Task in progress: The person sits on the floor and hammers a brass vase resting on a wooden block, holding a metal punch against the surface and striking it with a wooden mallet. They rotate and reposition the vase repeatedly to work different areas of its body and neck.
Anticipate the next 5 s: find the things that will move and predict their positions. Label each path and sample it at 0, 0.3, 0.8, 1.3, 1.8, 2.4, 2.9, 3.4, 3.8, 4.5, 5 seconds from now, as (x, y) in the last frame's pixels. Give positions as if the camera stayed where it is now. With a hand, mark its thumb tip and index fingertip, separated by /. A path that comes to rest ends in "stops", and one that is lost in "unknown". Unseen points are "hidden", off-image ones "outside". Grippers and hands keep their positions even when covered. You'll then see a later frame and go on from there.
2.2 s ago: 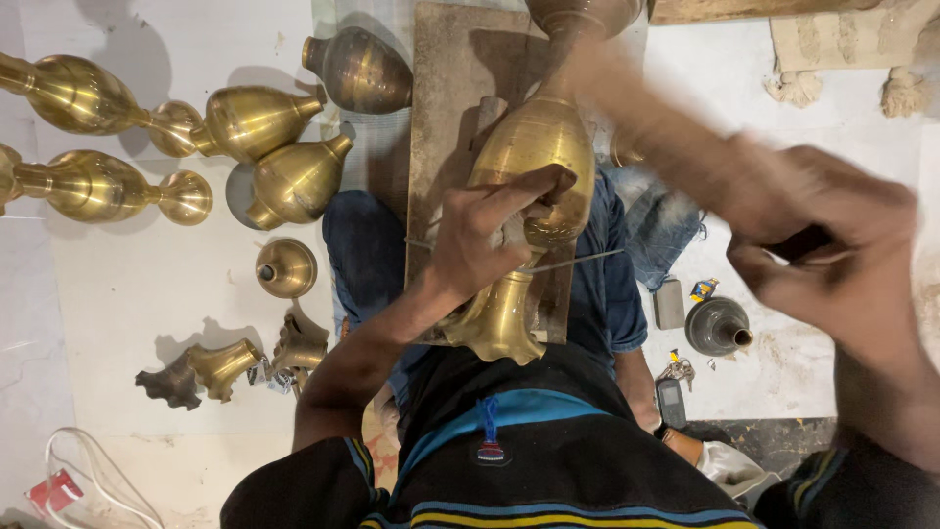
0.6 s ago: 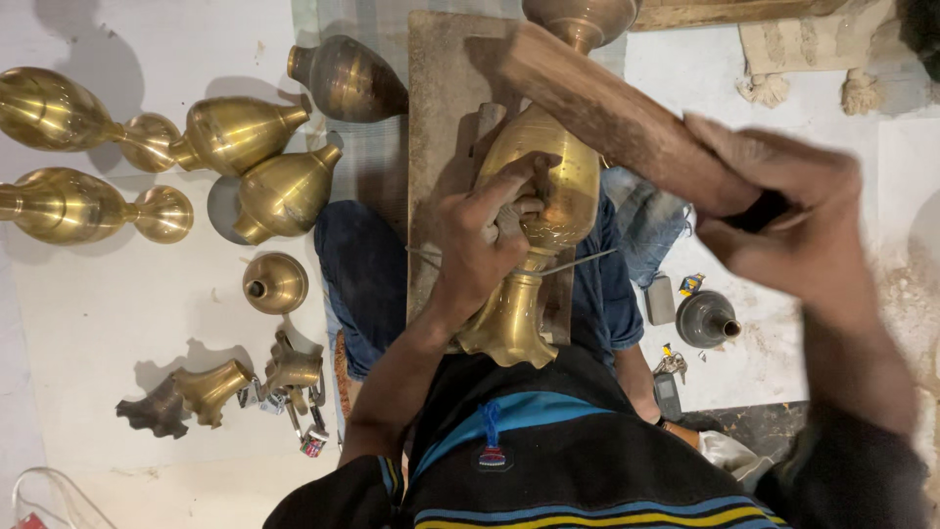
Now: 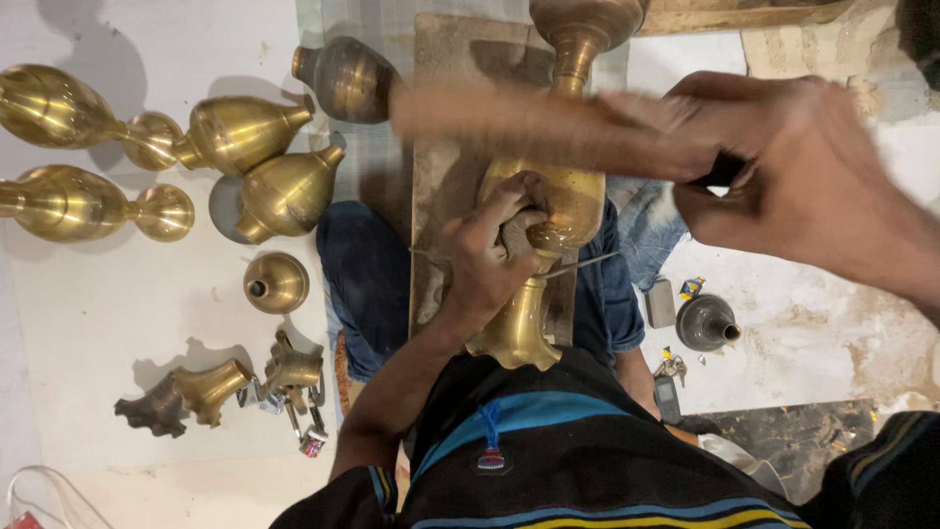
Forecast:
wooden mallet stick: (558, 132) (554, 152) (586, 140) (705, 183) (633, 164) (564, 149) (656, 117) (713, 172) (738, 238) (676, 264) (603, 192)
small metal punch: (532, 194) (531, 191) (531, 186) (567, 198) hidden hidden (555, 184) (574, 202) (576, 227) (558, 218) (541, 211)
left hand: (541, 241)/(529, 194) (521, 225)/(529, 195) (511, 214)/(532, 175) (535, 207)/(580, 181) (516, 225)/(533, 173) (508, 210)/(521, 186) (522, 229)/(548, 164) (540, 228)/(577, 187) (560, 239)/(596, 220) (553, 234)/(577, 204) (510, 235)/(523, 198)
right hand: (680, 179)/(621, 119) (700, 183)/(647, 158) (685, 227)/(634, 128) (706, 270)/(718, 197) (737, 201)/(690, 118) (710, 178)/(662, 118) (689, 214)/(698, 124) (721, 274)/(726, 207) (690, 297)/(710, 263) (659, 323)/(691, 272) (725, 230)/(663, 175)

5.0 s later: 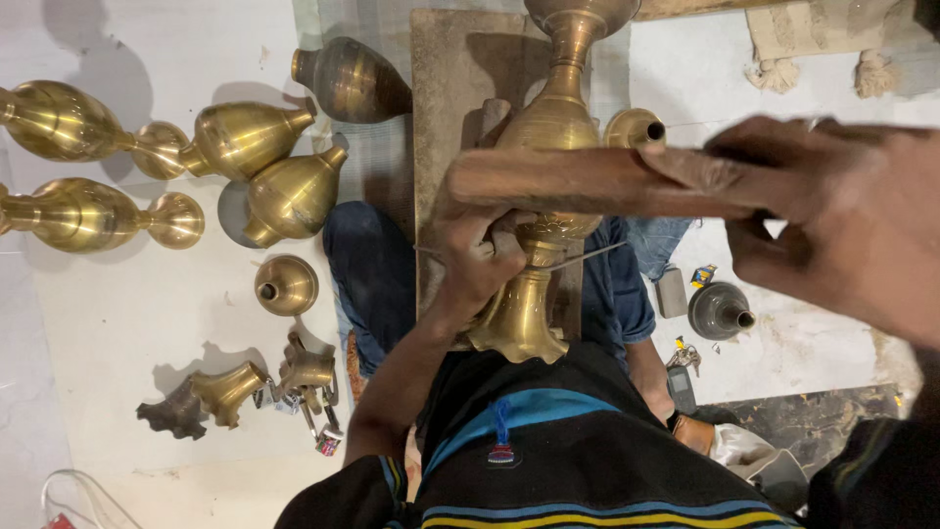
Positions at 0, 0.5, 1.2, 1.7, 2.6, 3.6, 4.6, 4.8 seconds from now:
wooden mallet stick: (605, 181) (579, 136) (665, 204) (658, 214) (568, 161) (569, 191) (786, 207) (820, 255)
small metal punch: (544, 203) (529, 196) (564, 214) (537, 185) hidden hidden (587, 208) (602, 215)
left hand: (514, 228)/(525, 191) (514, 212)/(523, 183) (552, 233)/(577, 199) (541, 206)/(548, 165) (519, 224)/(537, 194) (529, 246)/(544, 206) (551, 231)/(587, 185) (568, 233)/(609, 201)
right hand: (733, 215)/(666, 160) (680, 211)/(639, 120) (699, 265)/(703, 192) (635, 294)/(662, 233) (742, 217)/(690, 167) (716, 209)/(631, 153) (726, 302)/(751, 272) (793, 419)/(762, 401)

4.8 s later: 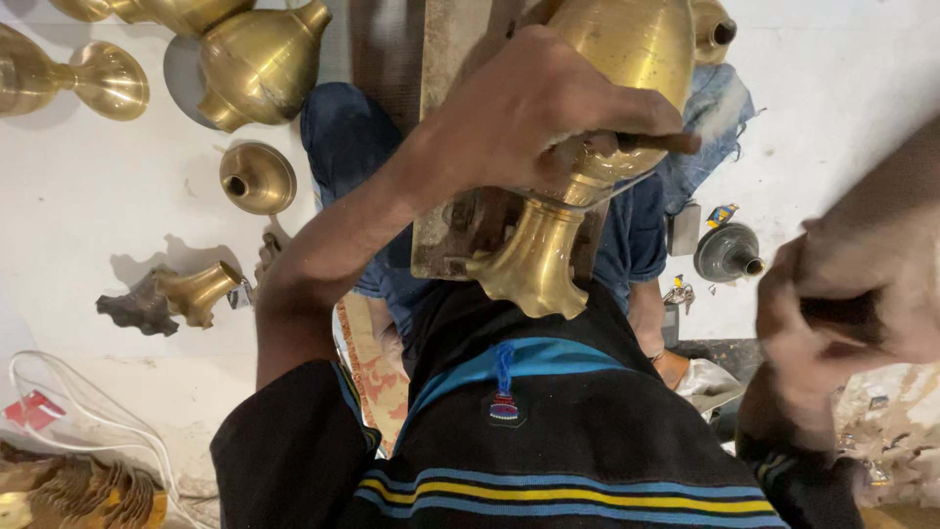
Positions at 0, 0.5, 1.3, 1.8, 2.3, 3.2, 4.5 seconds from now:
brass vase with fluted mouth and engraved band: (617, 62) (617, 62) (617, 62) (617, 62) (617, 62) (617, 62) (586, 32)
wooden mallet stick: (889, 220) (731, 227) (781, 180) (725, 129) (490, 322) (595, 234) (638, 294)
small metal punch: (655, 143) (668, 145) (650, 134) (470, 95) (449, 166) (485, 201) (496, 157)
grey cord loop: (570, 207) (570, 207) (570, 207) (570, 207) (570, 207) (570, 207) (549, 176)
left hand: (606, 159)/(670, 126) (616, 120)/(690, 122) (628, 147)/(677, 121) (476, 103)/(472, 80) (471, 182)/(461, 157) (502, 220)/(499, 198) (541, 193)/(527, 137)
right hand: (796, 384)/(771, 365) (680, 292)/(721, 247) (791, 263)/(826, 237) (712, 238)/(740, 236) (557, 326)/(554, 274) (563, 273)/(569, 243) (600, 147)/(602, 151)

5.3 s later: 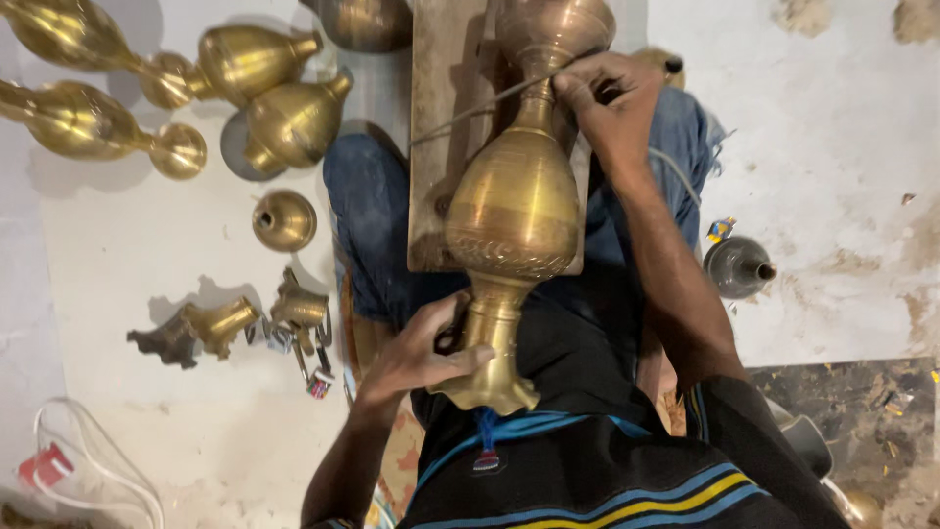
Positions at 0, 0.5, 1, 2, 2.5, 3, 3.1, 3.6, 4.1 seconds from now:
brass vase with fluted mouth and engraved band: (514, 198) (515, 223) (515, 223) (515, 223) (526, 239) (535, 252) (530, 249) (517, 228) (520, 240)
wooden mallet stick: (649, 360) (649, 360) (649, 360) (649, 360) hidden hidden hidden hidden (631, 257)
small metal punch: (452, 326) (368, 234) hidden (418, 180) hidden hidden hidden (404, 66) (565, 33)
grey cord loop: (546, 76) (534, 116) stops
wooden work block: (458, 96) (458, 96) (463, 129) (468, 146) (468, 155) (484, 160) (484, 159) (471, 136) (555, 120)
left hand: (489, 356)/(487, 307) (402, 222)/(398, 251) (397, 165)/(419, 153) (455, 165)/(449, 158) unknown
right hand: (560, 77)/(564, 81) (577, 223)/(606, 184) (516, 277)/(553, 217) (571, 238)/(570, 203) (568, 249)/(576, 216) (581, 258)/(588, 235) (580, 266)/(585, 238) (599, 294)/(587, 215) (616, 288)/(605, 242)

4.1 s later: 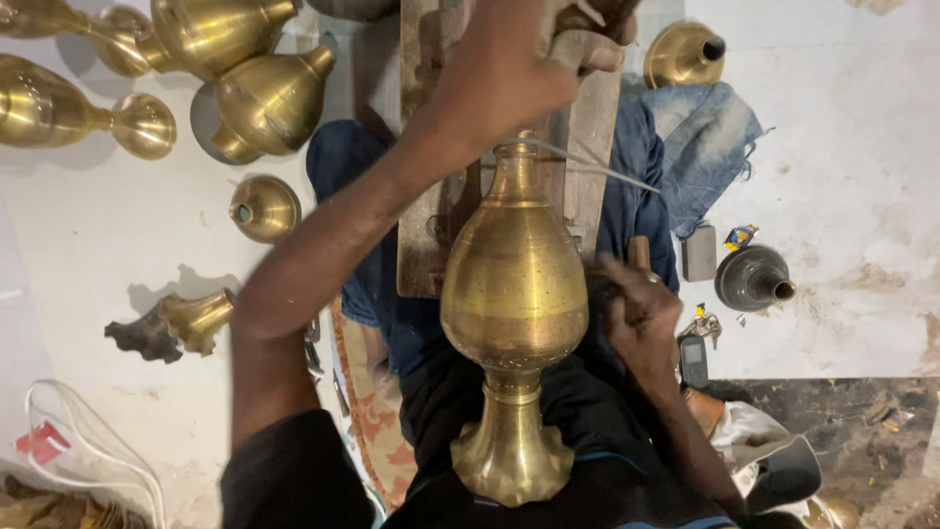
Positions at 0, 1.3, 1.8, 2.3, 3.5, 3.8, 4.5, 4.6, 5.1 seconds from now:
wooden mallet stick: (639, 267) (744, 173) (723, 160) (704, 175) (694, 188) (666, 171) (691, 188) (647, 185) (691, 179)
small metal punch: (585, 18) hidden (614, 65) (606, 96) (588, 77) hidden hidden hidden hidden
right hand: (619, 301)/(612, 251) (656, 250)/(706, 195) (657, 251)/(705, 165) (650, 264)/(704, 205) (643, 274)/(693, 214) (661, 264)/(707, 196) (643, 277)/(695, 208) (628, 275)/(678, 210) (664, 266)/(713, 205)

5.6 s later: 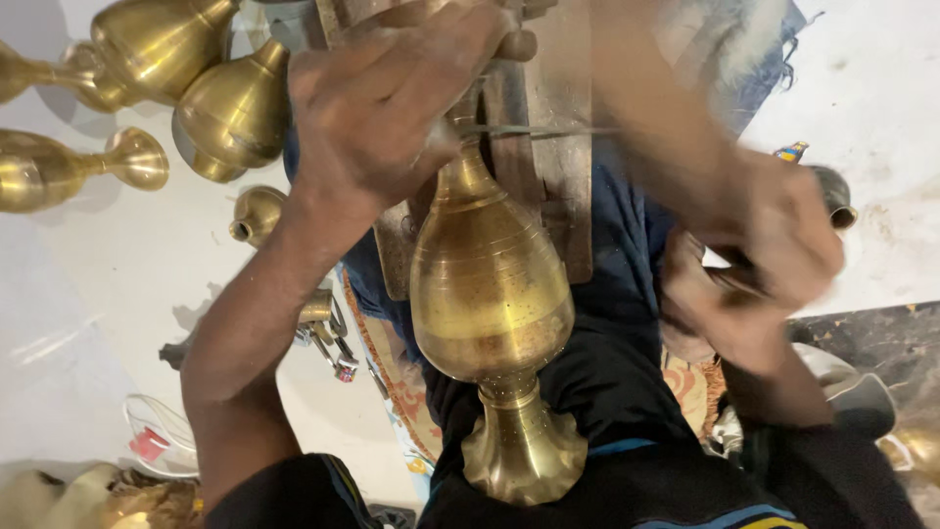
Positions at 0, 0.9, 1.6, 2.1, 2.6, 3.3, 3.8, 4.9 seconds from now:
wooden mallet stick: (668, 132) (721, 110) (651, 84) (735, 75) (701, 37) (717, 24) (725, 14) (657, 12)
small metal punch: (511, 46) outside (485, 33) outside outside outside outside outside
left hand: (451, 81)/outside (445, 25)/outside (461, 50)/outside (462, 53)/outside (513, 9)/outside (513, 49)/outside (526, 23)/outside (481, 54)/outside
right hand: (685, 248)/(693, 256) (723, 189)/(769, 88) (720, 195)/(765, 104) (709, 208)/(757, 98) (759, 165)/(822, 37) (794, 132)/(829, 8) (762, 169)/(801, 16) (786, 105)/outside

